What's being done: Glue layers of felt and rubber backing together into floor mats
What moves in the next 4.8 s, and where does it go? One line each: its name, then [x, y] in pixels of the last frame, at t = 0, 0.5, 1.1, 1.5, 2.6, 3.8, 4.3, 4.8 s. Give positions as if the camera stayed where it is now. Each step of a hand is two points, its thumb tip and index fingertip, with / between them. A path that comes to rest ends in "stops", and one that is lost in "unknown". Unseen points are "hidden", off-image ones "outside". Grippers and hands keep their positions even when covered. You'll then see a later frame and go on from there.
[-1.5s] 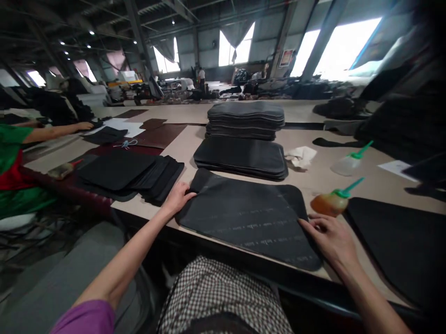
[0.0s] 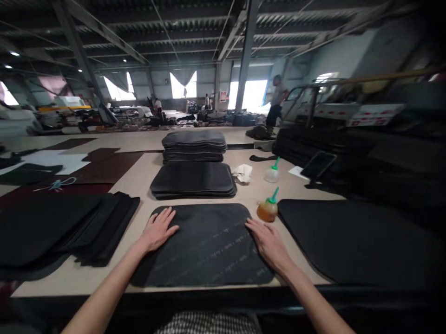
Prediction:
black rubber-backed mat with printed lettering: [203, 244] [203, 244] [203, 244] [203, 244] [203, 234] [196, 179] stops
black felt sheet: [38, 225] [38, 225] [38, 225] [38, 225] [38, 225] [38, 225] [22, 223] [64, 191]
left hand: [178, 226]/[177, 211] [182, 220]/[177, 205] [177, 235]/[173, 218] [174, 241]/[172, 224] [162, 209]/[157, 211] [143, 168]/[142, 168] [74, 218]/[68, 218] [50, 158]/[51, 151]
right hand: [258, 235]/[245, 225] [231, 215]/[234, 203] [228, 236]/[234, 216] [231, 244]/[235, 224] [243, 206]/[246, 207] unknown

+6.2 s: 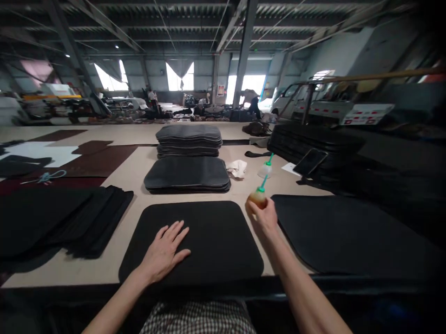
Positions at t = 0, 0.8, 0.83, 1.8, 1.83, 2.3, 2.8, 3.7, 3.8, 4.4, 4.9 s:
amber glue bottle with green nozzle: [257, 200] [163, 236] [163, 237] [160, 215] [161, 214] [192, 203] [255, 208] [304, 299] [285, 298] [175, 272] [162, 257]
left hand: [187, 251]/[190, 229] [187, 258]/[187, 236] [187, 258]/[188, 236] [186, 257]/[186, 236] [186, 257]/[186, 237] [188, 256]/[188, 234] [189, 257]/[191, 236] [189, 258]/[191, 237] [187, 256]/[189, 237] [90, 237]/[114, 221] [64, 257]/[87, 236]
right hand: [251, 202]/[263, 197] [150, 242]/[156, 224] [147, 242]/[154, 224] [148, 222]/[148, 208] [149, 220]/[149, 206] [184, 208]/[186, 197] [249, 214]/[254, 201] [308, 315]/[312, 287] [288, 315]/[292, 286] [159, 289]/[167, 265] [146, 264]/[155, 244]

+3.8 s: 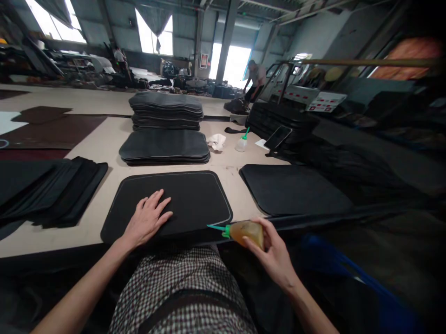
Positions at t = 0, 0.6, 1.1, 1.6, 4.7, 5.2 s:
amber glue bottle with green nozzle: [245, 233] [169, 226] [159, 217] [153, 168] [227, 167] [227, 167]
left hand: [169, 214]/[170, 199] [59, 199]/[87, 186] [30, 219]/[55, 201] [147, 207]/[148, 199] outside outside
right hand: [246, 238]/[251, 221] [143, 236]/[150, 218] [129, 219]/[136, 204] [133, 169]/[139, 157] unknown

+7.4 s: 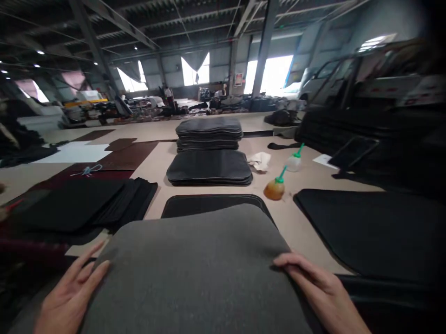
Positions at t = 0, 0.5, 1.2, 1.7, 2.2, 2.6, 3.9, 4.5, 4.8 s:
gray felt sheet: [195, 274] [218, 217] [214, 226] [214, 225] [214, 231] stops
amber glue bottle with green nozzle: [275, 189] [275, 189] [275, 189] [275, 189] [275, 189] [275, 189] [274, 189] [221, 191] [206, 193]
left hand: [102, 265]/[98, 246] [171, 217]/[167, 205] [172, 225]/[169, 212] [172, 226]/[170, 212] [169, 229]/[168, 215] [168, 230]/[166, 216] [189, 228]/[191, 214] [197, 226]/[196, 209] [206, 226]/[204, 209]
right hand: [282, 263]/[275, 262] [269, 222]/[267, 214] [267, 233]/[266, 223] [266, 236]/[264, 226] [263, 240]/[256, 231] [262, 240]/[257, 231] [276, 184]/[280, 181] [222, 191]/[225, 183] [195, 193]/[201, 183]

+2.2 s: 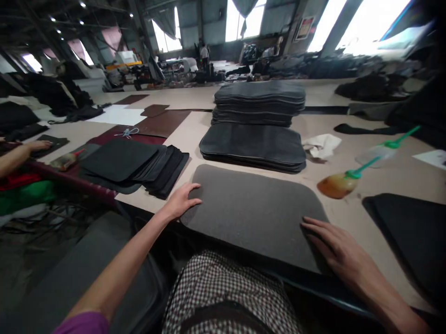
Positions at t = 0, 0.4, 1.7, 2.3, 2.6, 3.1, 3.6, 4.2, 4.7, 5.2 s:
amber glue bottle with green nozzle: [338, 185] [338, 185] [341, 183] [266, 173] [242, 171] [222, 166] [227, 165] [265, 170] [328, 181] [386, 207]
left hand: [201, 200]/[201, 187] [199, 201]/[199, 188] [219, 204]/[222, 191] [229, 204]/[229, 187] [241, 207]/[239, 189] stops
right hand: [309, 238]/[301, 226] [309, 237]/[302, 226] [354, 178]/[359, 174] [277, 174]/[278, 165] [237, 171]/[244, 161] [213, 167]/[220, 157] [219, 167]/[225, 155] [260, 170]/[268, 159] [328, 181]/[340, 170] [391, 207]/[412, 200]

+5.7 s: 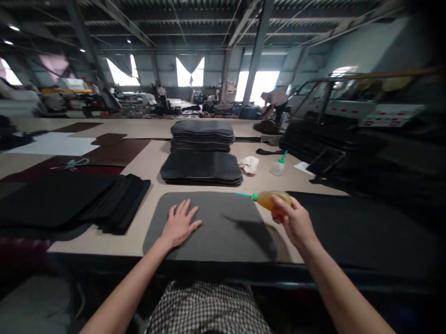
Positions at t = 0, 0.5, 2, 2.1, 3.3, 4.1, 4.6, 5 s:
amber glue bottle with green nozzle: [273, 201] [191, 219] [189, 242] [205, 242] [321, 239] [290, 238] [270, 238] [199, 244]
left hand: [199, 222]/[197, 209] [159, 211]/[164, 208] [163, 224]/[165, 214] [162, 223]/[168, 216] [167, 234]/[170, 222] [169, 225]/[170, 221] [136, 210]/[136, 204] [156, 232]/[161, 229]
right hand: [273, 199]/[273, 196] [188, 219]/[194, 206] [184, 249]/[189, 227] [200, 250]/[201, 226] [320, 244]/[322, 228] unknown

